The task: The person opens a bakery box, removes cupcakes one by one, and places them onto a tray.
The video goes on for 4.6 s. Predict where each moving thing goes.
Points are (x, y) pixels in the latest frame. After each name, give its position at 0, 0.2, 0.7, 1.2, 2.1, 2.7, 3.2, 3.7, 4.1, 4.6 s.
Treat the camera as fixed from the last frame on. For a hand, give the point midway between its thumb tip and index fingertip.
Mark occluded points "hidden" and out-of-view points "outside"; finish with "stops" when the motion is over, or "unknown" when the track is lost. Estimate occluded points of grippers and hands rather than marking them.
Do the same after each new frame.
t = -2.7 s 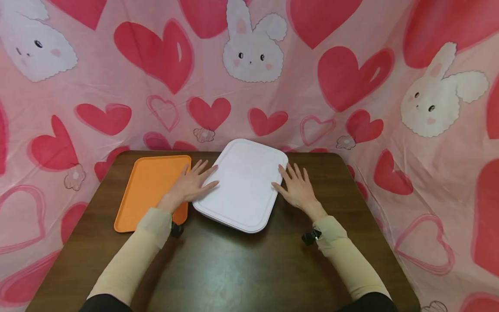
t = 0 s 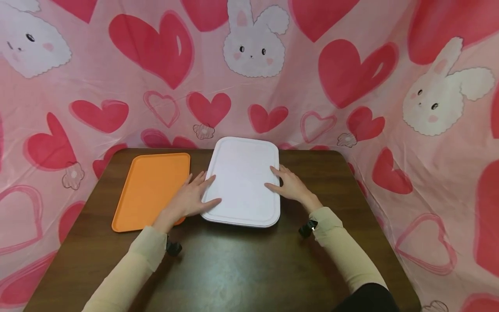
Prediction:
left hand: (217, 188) (217, 190) (217, 191) (217, 191) (211, 171) (213, 163) (210, 158) (209, 161) stops
right hand: (269, 176) (268, 174) (268, 173) (268, 173) (277, 165) (279, 160) (280, 162) (277, 167) stops

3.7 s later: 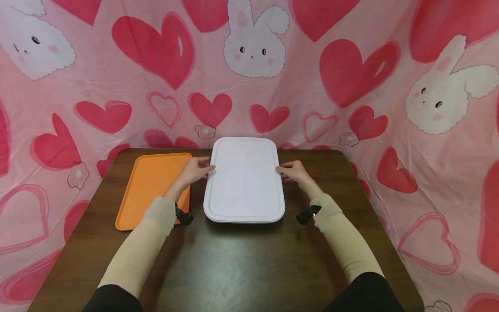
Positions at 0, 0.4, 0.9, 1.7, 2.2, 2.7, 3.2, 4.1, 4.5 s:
white box lid: (245, 178) (244, 178) (244, 178) (245, 173) (255, 172) (276, 176) (290, 178) (303, 175) (317, 179)
left hand: (210, 162) (215, 165) (211, 166) (210, 163) (218, 161) (239, 165) (255, 167) (275, 174) (292, 182)
right hand: (279, 168) (275, 170) (276, 169) (277, 160) (289, 162) (309, 167) (322, 169) (330, 172) (341, 176)

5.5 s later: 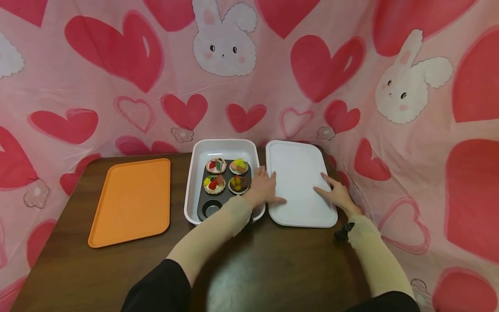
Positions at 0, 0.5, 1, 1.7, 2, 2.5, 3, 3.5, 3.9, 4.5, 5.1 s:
left hand: (280, 188) (278, 199) (282, 188) (263, 181) (247, 178) (224, 167) (218, 164) (221, 162) (219, 168) stops
right hand: (320, 180) (317, 185) (317, 183) (297, 176) (282, 179) (263, 188) (255, 195) (253, 199) stops

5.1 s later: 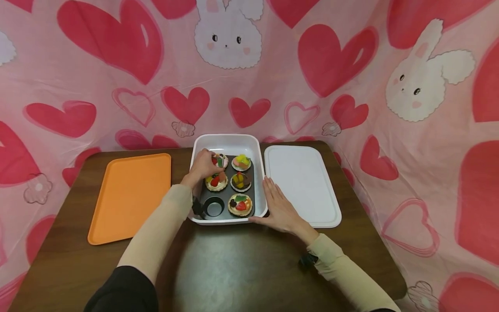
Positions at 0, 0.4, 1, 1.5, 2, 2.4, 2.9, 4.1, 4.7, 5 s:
white cupcake with strawberry and leaf: (218, 161) (218, 161) (214, 153) (210, 152) (201, 151) (183, 155) (166, 159) (156, 159) stops
left hand: (219, 164) (218, 164) (215, 155) (213, 150) (200, 150) (183, 153) (165, 156) (154, 156) stops

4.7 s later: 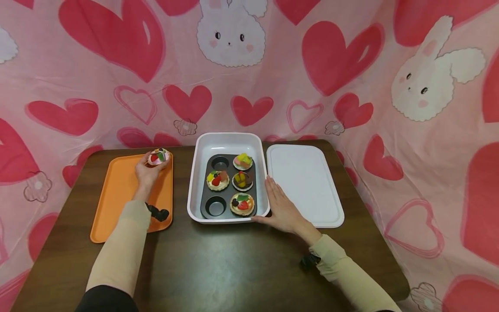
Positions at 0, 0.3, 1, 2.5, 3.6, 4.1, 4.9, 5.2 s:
cupcake with strawberry and yellow fruit: (218, 180) (218, 180) (218, 180) (218, 180) (218, 184) (217, 186) (202, 165) (184, 163)
left hand: (156, 156) (157, 158) (159, 157) (217, 186) (216, 186) (215, 188) (199, 165) (180, 163)

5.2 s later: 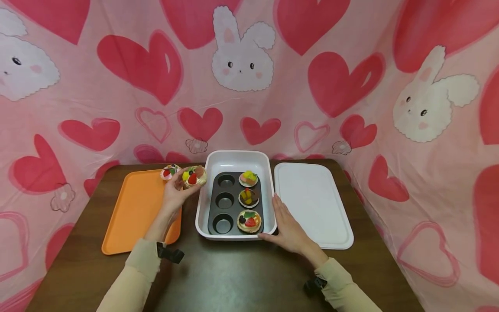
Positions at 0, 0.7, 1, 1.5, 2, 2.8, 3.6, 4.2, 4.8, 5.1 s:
cupcake with strawberry and yellow fruit: (194, 177) (157, 184) (142, 181) (134, 177) (135, 177) (139, 179) stops
left hand: (191, 176) (155, 184) (140, 181) (130, 175) (129, 176) (133, 180) (130, 178) (175, 169) (230, 177) (239, 183)

